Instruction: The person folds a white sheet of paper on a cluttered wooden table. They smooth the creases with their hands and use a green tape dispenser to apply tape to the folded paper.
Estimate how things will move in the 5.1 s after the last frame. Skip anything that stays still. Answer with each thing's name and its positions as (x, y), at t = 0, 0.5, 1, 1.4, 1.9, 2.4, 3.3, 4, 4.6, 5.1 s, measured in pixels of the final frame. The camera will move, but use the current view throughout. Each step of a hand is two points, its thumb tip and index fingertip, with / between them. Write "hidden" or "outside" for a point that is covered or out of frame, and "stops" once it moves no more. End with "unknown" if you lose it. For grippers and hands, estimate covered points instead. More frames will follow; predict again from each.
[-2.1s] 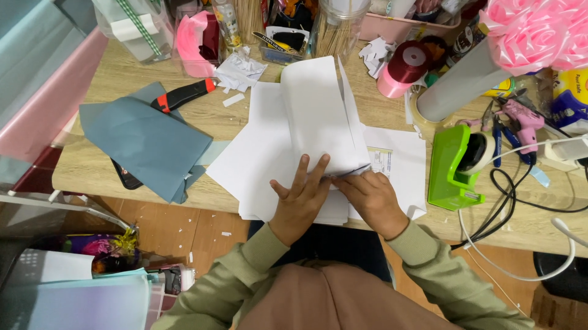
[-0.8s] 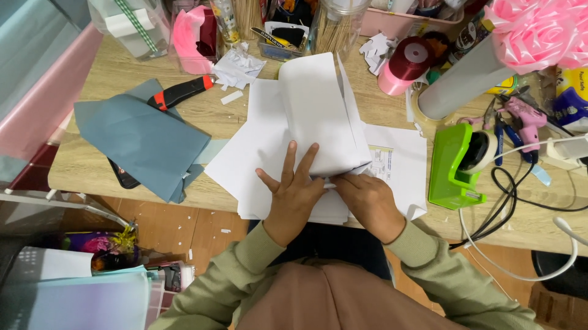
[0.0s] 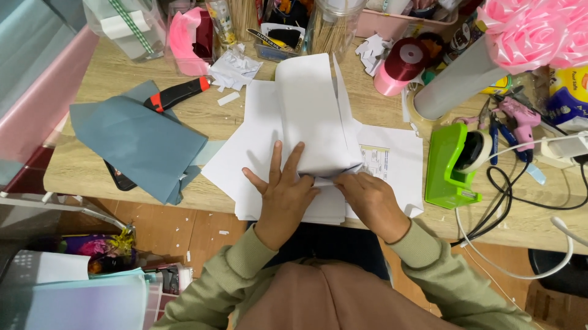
left hand: (317, 188)/(308, 187) (325, 185)/(320, 179) (320, 172)/(310, 181) (318, 171)/(310, 168) (320, 174)/(310, 177) (319, 168)/(309, 174) (305, 178)/(301, 171) (295, 163)/(295, 163) (309, 182)/(300, 163) (307, 162)/(304, 156)
right hand: (341, 184)/(337, 183) (337, 176)/(336, 178) (333, 176)/(332, 178) (326, 174)/(330, 176) (336, 173)/(337, 139) (336, 165)/(337, 141) (333, 167)/(341, 143) (331, 166)/(341, 142) (318, 164)/(340, 143) (324, 161)/(339, 142)

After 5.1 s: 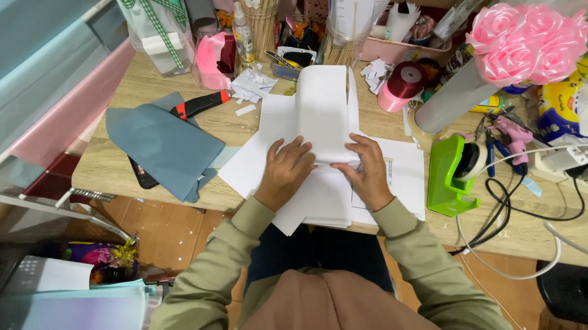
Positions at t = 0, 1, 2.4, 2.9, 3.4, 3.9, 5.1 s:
left hand: (318, 164)/(315, 158) (310, 170)/(320, 154) (328, 176)/(326, 150) (326, 166)/(325, 150) (324, 173)/(315, 145) (309, 177)/(298, 140) (298, 165)/(296, 168)
right hand: (333, 163)/(348, 146) (326, 195)/(329, 180) (328, 165)/(328, 168) (327, 162)/(332, 165) (326, 160)/(330, 151) stops

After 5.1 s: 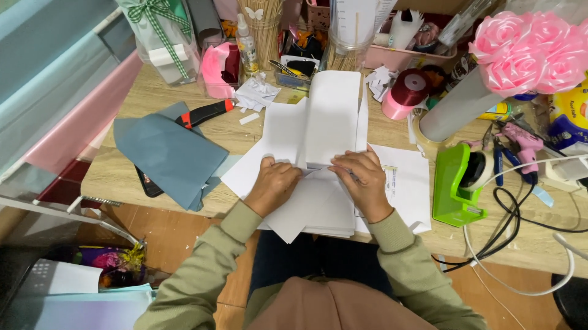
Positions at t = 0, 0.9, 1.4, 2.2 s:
left hand: (301, 173)/(299, 176) (309, 175)/(324, 157) (322, 168)/(321, 160) (328, 164)/(324, 159)
right hand: (331, 167)/(333, 161) (331, 175)/(332, 174) (330, 169)/(332, 169) (469, 176)/(472, 173)

